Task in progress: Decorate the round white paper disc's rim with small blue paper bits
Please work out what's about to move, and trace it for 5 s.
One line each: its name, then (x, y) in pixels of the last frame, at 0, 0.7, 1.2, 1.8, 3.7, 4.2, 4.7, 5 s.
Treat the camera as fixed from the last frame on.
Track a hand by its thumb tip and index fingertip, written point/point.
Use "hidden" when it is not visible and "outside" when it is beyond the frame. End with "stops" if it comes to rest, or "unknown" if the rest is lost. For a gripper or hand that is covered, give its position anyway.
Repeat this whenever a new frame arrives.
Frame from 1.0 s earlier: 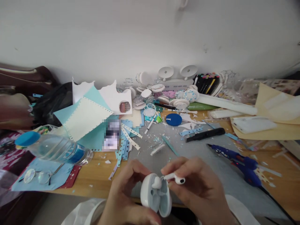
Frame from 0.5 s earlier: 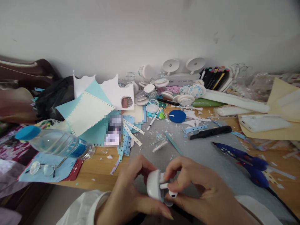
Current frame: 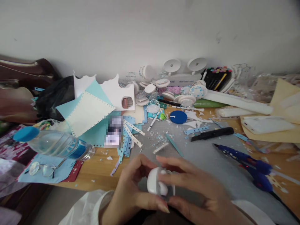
white earbud charging case: (157, 182) (144, 117) (141, 111) stops
white paper disc with blue-decorated rim: (161, 148) (161, 148) (161, 148) (158, 159) (154, 164) stops
teal tweezers: (174, 145) (174, 145) (174, 145) (188, 146) (182, 199) (160, 186) (231, 164) (198, 133)
left hand: (168, 218)/(154, 174) (147, 123)/(145, 115) (157, 127)/(155, 123) (156, 167)/(157, 164) (156, 189)/(152, 196) (153, 189)/(147, 195) unknown
right hand: (169, 202)/(161, 177) (194, 163)/(192, 158) (189, 160)/(186, 154) (197, 152)/(194, 153) unknown

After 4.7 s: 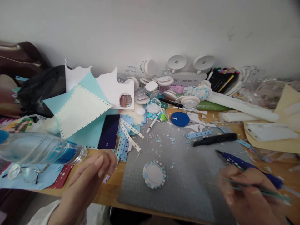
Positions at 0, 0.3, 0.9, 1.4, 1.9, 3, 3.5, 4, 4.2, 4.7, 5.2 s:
white paper disc with blue-decorated rim: (154, 174) (154, 174) (158, 172) (157, 169) (158, 168) (160, 176) stops
teal tweezers: (255, 189) (208, 144) (183, 140) (179, 143) (179, 145) (187, 142) (181, 142) (189, 141) (184, 141) (188, 140) (181, 141)
right hand: (245, 185)/(236, 185) (198, 139)/(197, 142) (176, 138)/(180, 141) (172, 142)/(176, 146) (171, 144)/(174, 148) (177, 140)/(179, 142) (175, 139)/(176, 141) (179, 137)/(183, 140) (176, 138)/(179, 141) (179, 136)/(183, 140) (174, 138)/(177, 141)

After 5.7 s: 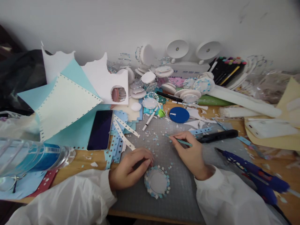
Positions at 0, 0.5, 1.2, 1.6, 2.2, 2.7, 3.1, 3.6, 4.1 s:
teal tweezers: (181, 141) (189, 140) (171, 150) (171, 151) (172, 150) (195, 165) (144, 170) (128, 180) (128, 178)
tiny pale paper bit: hidden hidden (153, 157) (153, 157) (153, 156) (175, 151) (140, 156) (146, 152) (148, 154)
left hand: (150, 161)/(154, 167) (150, 162)/(153, 167) (154, 160)/(153, 159) (153, 159)/(152, 162) (153, 159)/(152, 161) (150, 159)/(152, 164) (143, 167)/(137, 182) (142, 161)/(139, 173) (142, 163)/(137, 173)
right hand: (172, 137)/(176, 140) (178, 135)/(184, 140) (169, 145)/(174, 149) (168, 146)/(174, 149) (169, 147)/(175, 150) (177, 157)/(183, 164) (144, 198)/(147, 203) (177, 179)/(177, 180) (166, 177)/(167, 183)

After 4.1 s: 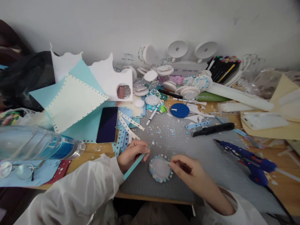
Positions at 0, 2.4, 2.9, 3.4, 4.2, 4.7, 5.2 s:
white paper disc with blue-decorated rim: (161, 169) (162, 158) stops
teal tweezers: (136, 164) (140, 167) (142, 164) (142, 165) (142, 165) (142, 165) (142, 168)
dark blue hot glue gun: (249, 158) (244, 138) (192, 137) (190, 140) (190, 140) (199, 140) (223, 147)
left hand: (148, 150)/(143, 160) (153, 149)/(148, 161) (156, 148)/(149, 162) (156, 150)/(148, 163) (156, 151)/(148, 163) stops
right hand: (169, 163)/(170, 169) (216, 139)/(227, 148) (184, 141)/(188, 147) (182, 143)/(187, 145) (182, 142)/(186, 146) (186, 139)/(192, 136) unknown

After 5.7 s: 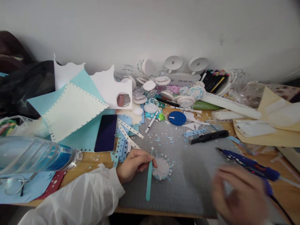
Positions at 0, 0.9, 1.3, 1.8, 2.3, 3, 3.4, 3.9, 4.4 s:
teal tweezers: (150, 177) (184, 141) (182, 143) (181, 144) (181, 146) (179, 145) (175, 145) (180, 141) (181, 144)
tiny pale paper bit: (152, 149) (168, 151) (168, 154) (166, 156) (166, 158) (166, 158) (166, 159) hidden hidden
left hand: (153, 156)/(156, 168) (157, 161)/(159, 157) (156, 160)/(158, 162) (157, 160)/(159, 163) (157, 159)/(159, 162) (158, 159)/(160, 162) (158, 160)/(161, 162) (156, 165)/(163, 155) (117, 129)/(103, 121)
right hand: (211, 174)/(212, 173) (180, 142)/(179, 143) (176, 146)/(176, 147) (175, 147)/(174, 148) (175, 149)/(175, 150) (173, 148)/(172, 149) (171, 148)/(171, 150) (180, 137)/(180, 141) (181, 137)/(184, 142)

